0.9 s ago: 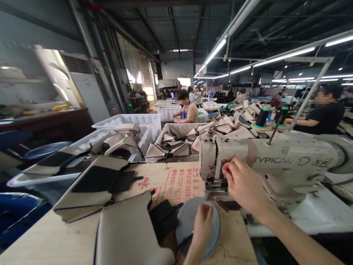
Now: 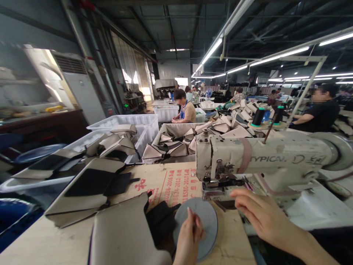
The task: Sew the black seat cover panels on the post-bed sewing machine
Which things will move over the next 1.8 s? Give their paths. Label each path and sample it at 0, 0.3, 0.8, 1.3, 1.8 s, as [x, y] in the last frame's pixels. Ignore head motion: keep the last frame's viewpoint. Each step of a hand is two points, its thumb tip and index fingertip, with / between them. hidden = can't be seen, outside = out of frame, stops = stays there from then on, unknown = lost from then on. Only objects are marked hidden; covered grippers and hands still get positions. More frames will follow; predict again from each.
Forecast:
black sewing thread: [212, 200] [212, 190] [202, 196] [205, 193] [213, 180]
left hand: [192, 211]/[199, 230] [185, 210]/[192, 223] [200, 196]/[202, 208] [204, 193]/[208, 208] [201, 198]/[207, 209]
right hand: [244, 208]/[237, 208] [249, 203]/[248, 195] [208, 205]/[211, 202] [221, 212]/[214, 211] [232, 172]/[228, 170]

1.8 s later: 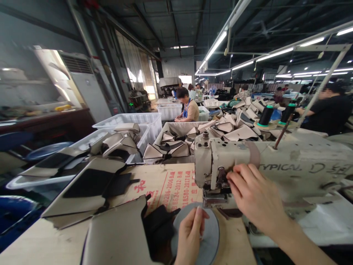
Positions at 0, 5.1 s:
black sewing thread: [214, 190] [238, 183]
right hand: [236, 182]/[232, 179] [244, 186]/[243, 187]

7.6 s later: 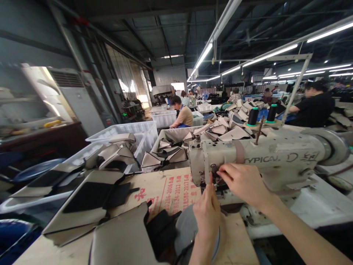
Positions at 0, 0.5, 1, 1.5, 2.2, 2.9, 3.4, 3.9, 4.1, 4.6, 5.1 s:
black sewing thread: [214, 177] [215, 177] [215, 176] [214, 176] [217, 176] [220, 178] [228, 180] [219, 178] [219, 178] stops
left hand: [213, 192]/[211, 178] [214, 192]/[214, 181] [214, 186]/[215, 185] [205, 190]/[208, 183] [213, 191]/[216, 189] [221, 189]/[226, 192] [220, 191]/[223, 180] [219, 190]/[220, 180] [220, 190]/[218, 180] [218, 194]/[212, 181] [216, 192]/[211, 178]
right hand: [222, 171]/[222, 173] [222, 170]/[223, 172] [222, 171]/[221, 172] [223, 171]/[221, 172] [223, 171]/[221, 172] [221, 171]/[220, 174] [235, 185]/[230, 181] [223, 178]/[221, 182] [223, 177]/[221, 180] [225, 175]/[225, 182] [224, 179]/[222, 185]

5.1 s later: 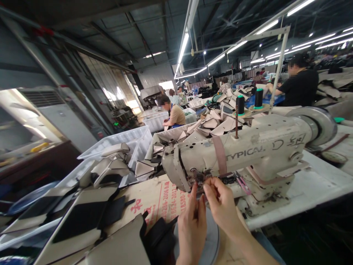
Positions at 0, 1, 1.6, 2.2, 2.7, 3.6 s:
black sewing thread: [201, 184] [192, 187] [194, 195] [190, 192] [181, 182] [190, 195]
left hand: [202, 201]/[196, 185] [158, 204]/[171, 213] [174, 218]/[176, 226] [174, 218]/[177, 227] [145, 200]/[146, 218] [165, 220]/[176, 235]
right hand: [206, 186]/[206, 193] [206, 183]/[206, 185] [213, 184]/[212, 185] [217, 175]/[208, 172] [214, 174]/[211, 174] [213, 179]/[214, 177]

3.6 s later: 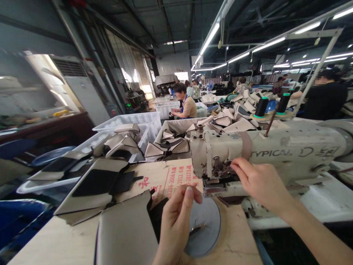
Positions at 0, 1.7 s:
left hand: [192, 190]/[198, 206] [183, 184]/[187, 196]
right hand: [235, 167]/[234, 165] [231, 164]/[228, 172]

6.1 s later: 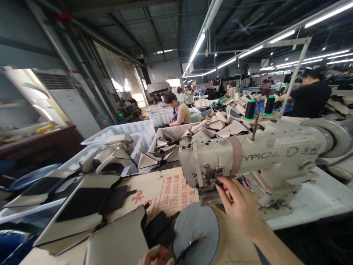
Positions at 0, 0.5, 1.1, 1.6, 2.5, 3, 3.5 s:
black sewing thread: [210, 191] [213, 182] [208, 184] [206, 181] [216, 183] [216, 196] [216, 178]
right hand: [220, 190]/[217, 181] [224, 186]/[218, 183] [217, 182]/[214, 181] [213, 172]/[213, 174] [220, 180]/[217, 178] [220, 184]/[220, 189] [220, 180]/[220, 185]

